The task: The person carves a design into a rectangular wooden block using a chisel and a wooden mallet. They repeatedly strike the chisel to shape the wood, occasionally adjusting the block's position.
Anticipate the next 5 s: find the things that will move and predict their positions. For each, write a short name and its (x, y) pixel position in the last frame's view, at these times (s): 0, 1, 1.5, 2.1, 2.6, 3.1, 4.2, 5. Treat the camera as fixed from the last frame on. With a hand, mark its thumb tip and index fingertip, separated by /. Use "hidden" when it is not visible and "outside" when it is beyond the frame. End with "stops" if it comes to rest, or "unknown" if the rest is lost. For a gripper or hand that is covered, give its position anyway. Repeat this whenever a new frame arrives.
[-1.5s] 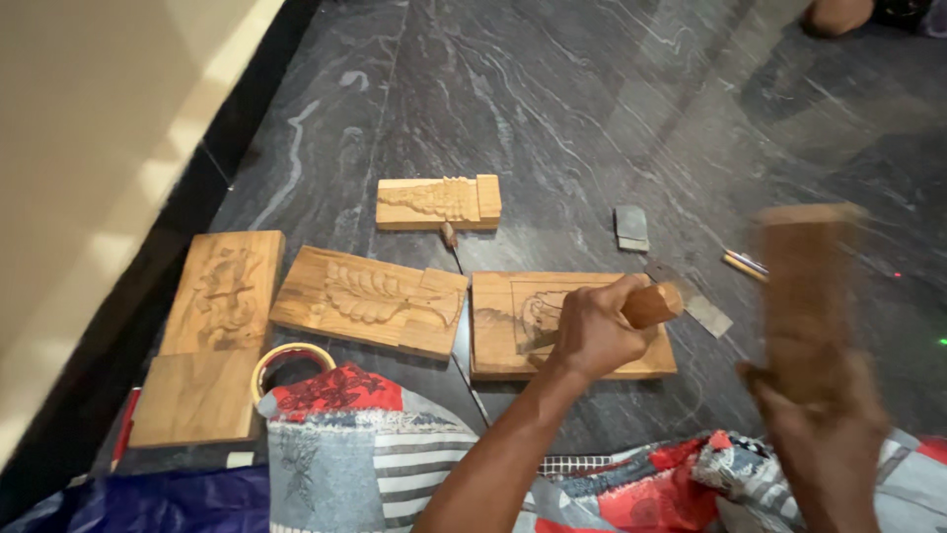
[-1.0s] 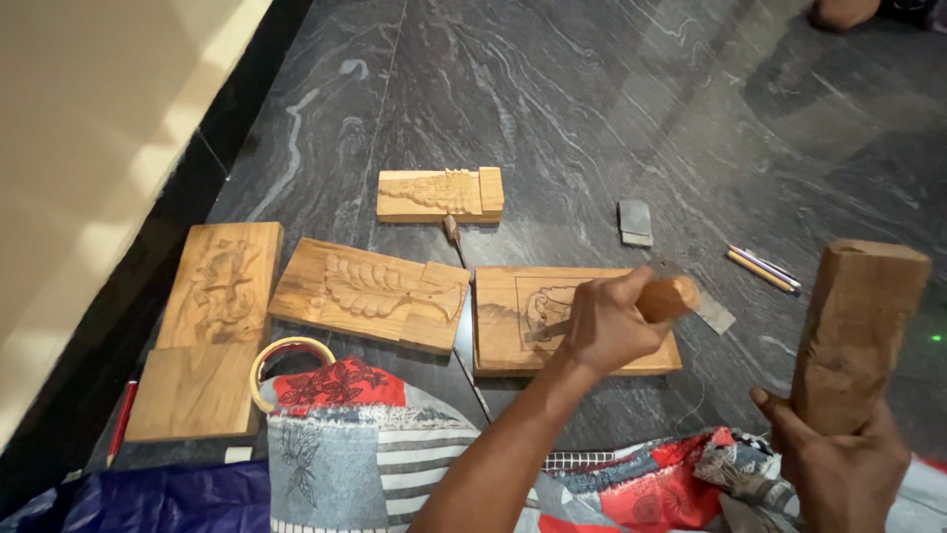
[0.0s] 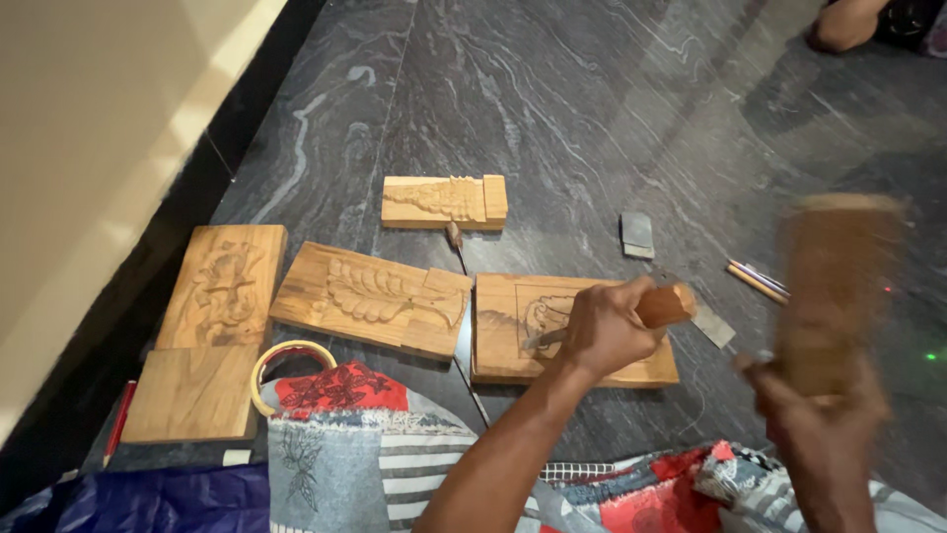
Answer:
wooden-handled chisel: (624, 318) (636, 311) (636, 328) (624, 304) (650, 303) (716, 370) (511, 438) (725, 297)
wooden block mallet: (834, 314) (839, 362) (898, 358) (881, 319) (762, 356) hidden (697, 383) (697, 383)
small thin carving tool: (459, 247) (459, 247) (459, 247) (459, 247) (459, 247) (459, 247) (459, 247) (388, 242)
left hand: (663, 323)/(656, 298) (671, 319)/(658, 289) (670, 333)/(663, 311) (658, 312)/(652, 283) (691, 313)/(673, 294) (763, 376)/(728, 345) (512, 483)/(502, 472) (397, 233)/(384, 249)
right hand: (746, 365)/(788, 347) (763, 411)/(819, 401) (805, 395)/(846, 400) (755, 356)/(796, 361) (715, 407)/(755, 391) (672, 425)/(695, 381) (502, 441)/(508, 426) (707, 318)/(712, 310)

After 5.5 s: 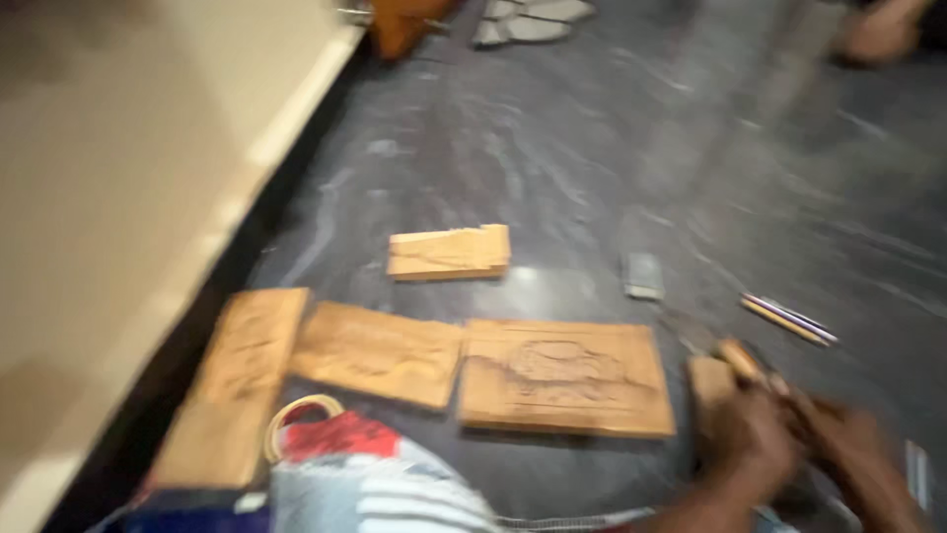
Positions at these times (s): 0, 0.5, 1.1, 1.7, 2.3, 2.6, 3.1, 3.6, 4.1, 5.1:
wooden-handled chisel: (762, 379) (743, 387) (713, 399) (713, 399) (713, 399) (713, 399) (713, 399) (713, 399) (713, 399) (824, 378)
thick wooden block with outlined design: (564, 376) (564, 376) (506, 360) (521, 384) (539, 385) (587, 395) stops
wooden plank with leaf carving: (377, 354) (377, 354) (371, 366) (363, 389) (364, 391) (392, 403) stops
left hand: (734, 441)/(710, 429) (442, 356)/(425, 335) (361, 404)/(354, 324) (353, 396)/(354, 342) (347, 378)/(354, 341) (355, 408)/(342, 353) outside outside outside outside

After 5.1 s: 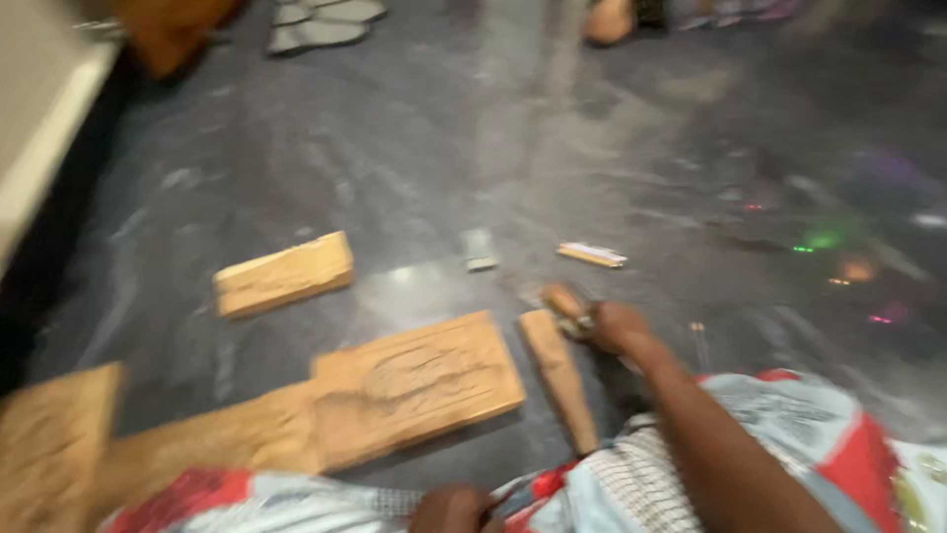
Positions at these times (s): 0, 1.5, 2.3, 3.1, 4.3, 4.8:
wooden-handled chisel: (583, 318) (284, 398) (270, 405) (257, 400) (252, 387) (235, 386)
wooden block mallet: (559, 378) (557, 379) (620, 343) (547, 319) (587, 323) (520, 309)
left hand: (495, 519)/(482, 513) (465, 362)/(434, 345) (439, 356)/(414, 353) (431, 345)/(410, 347) (417, 326)/(398, 333) (415, 321)/(396, 325)
right hand: (584, 329)/(599, 322) (559, 408)/(559, 414) (554, 368)/(567, 362) (509, 384)/(542, 356) (524, 334)/(539, 328) (481, 369)/(512, 342)

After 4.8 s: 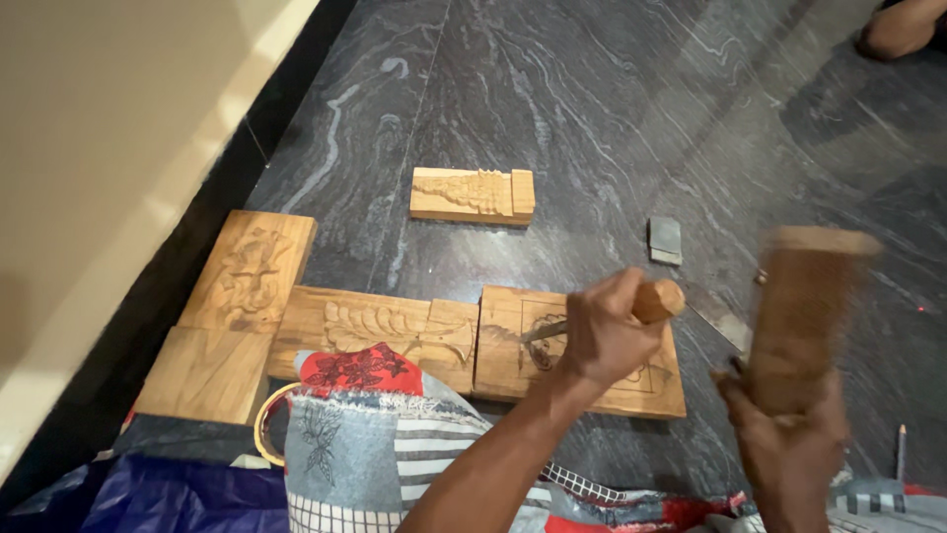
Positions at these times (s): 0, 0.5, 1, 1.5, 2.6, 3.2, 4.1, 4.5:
wooden-handled chisel: (614, 315) (615, 306) (617, 299) (617, 305) (623, 297) (617, 300) (614, 284) (630, 300)
wooden block mallet: (803, 333) (817, 339) (770, 323) (726, 309) (915, 371) (841, 307) (834, 332) (929, 370)
left hand: (670, 301)/(651, 297) (665, 289)/(640, 291) (660, 290)/(645, 287) (667, 287)/(650, 287) (662, 285)/(653, 280) (652, 291)/(657, 272) (660, 256)/(645, 255) (669, 291)/(661, 282)
right hand: (722, 376)/(773, 363) (742, 384)/(801, 367) (821, 367)/(836, 388) (731, 366)/(761, 352) (815, 350)/(846, 351) (738, 366)/(780, 352) (755, 387)/(814, 366) (823, 352)/(842, 385)

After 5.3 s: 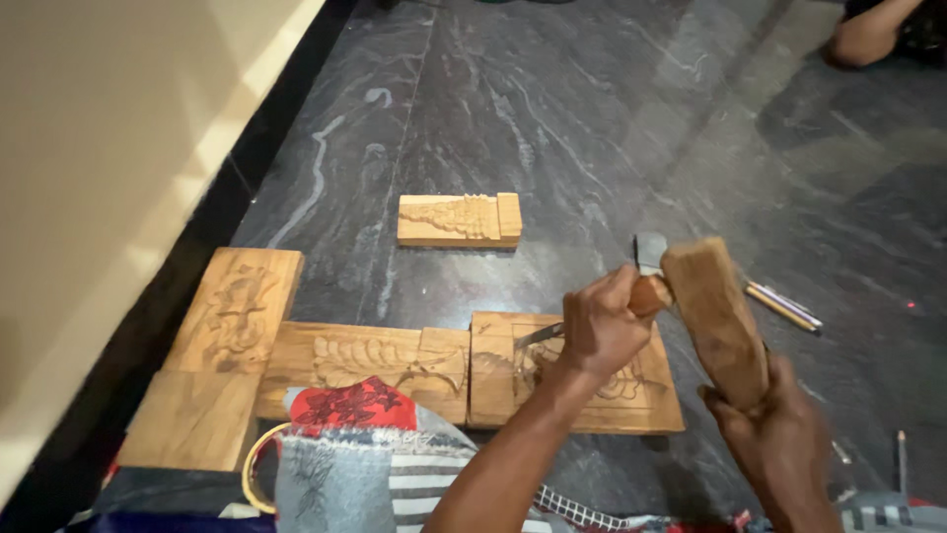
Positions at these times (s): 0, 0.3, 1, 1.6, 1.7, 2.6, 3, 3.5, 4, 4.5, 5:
wooden-handled chisel: (604, 312) (630, 314) (613, 309) (606, 304) (611, 301) (605, 294) (615, 308) (604, 296) (599, 292) (601, 295) (597, 285)
wooden block mallet: (719, 329) (866, 335) (853, 307) (841, 284) (872, 318) (846, 344) (878, 337) (849, 274) (836, 326) (832, 350) (710, 258)
left hand: (651, 297)/(638, 294) (672, 298)/(663, 298) (654, 297)/(646, 295) (637, 292)/(637, 282) (636, 295)/(636, 284) (653, 271)/(638, 269) (647, 293)/(646, 293) (639, 285)/(637, 277) (643, 272)/(632, 274) (652, 281)/(634, 274) (637, 264)/(631, 257)
right hand: (705, 395)/(750, 371) (764, 381)/(816, 380) (813, 357)/(845, 361) (739, 334)/(766, 334) (758, 333)/(762, 345) (760, 397)/(805, 403) (780, 370)/(814, 377) (761, 312)/(762, 317) (755, 378)/(795, 366) (757, 407)/(802, 405) (738, 325)/(777, 300)

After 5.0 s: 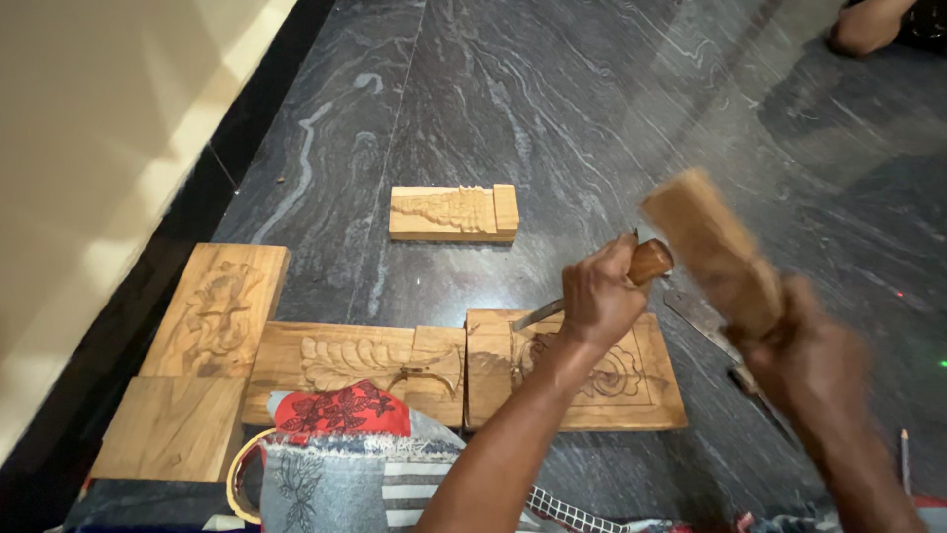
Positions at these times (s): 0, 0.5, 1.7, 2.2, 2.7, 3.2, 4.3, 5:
wooden-handled chisel: (601, 287) (601, 290) (534, 273) (551, 288) (547, 280) (549, 280) (550, 273) (545, 270)
wooden block mallet: (718, 259) (715, 284) (714, 421) (711, 420) (709, 417) (706, 417) hidden (824, 318)
left hand: (642, 266)/(637, 259) (645, 265)/(636, 261) (582, 265)/(571, 253) (590, 295)/(592, 280) (585, 283)/(586, 269) (588, 288)/(591, 272) (588, 272)/(589, 257) (587, 272)/(586, 255)
right hand: (747, 330)/(788, 304) (723, 349)/(760, 308) (678, 490)/(695, 473) (676, 492)/(698, 473) (674, 488)/(694, 473) (671, 488)/(693, 478) (939, 190)/(912, 231) (731, 401)/(805, 368)

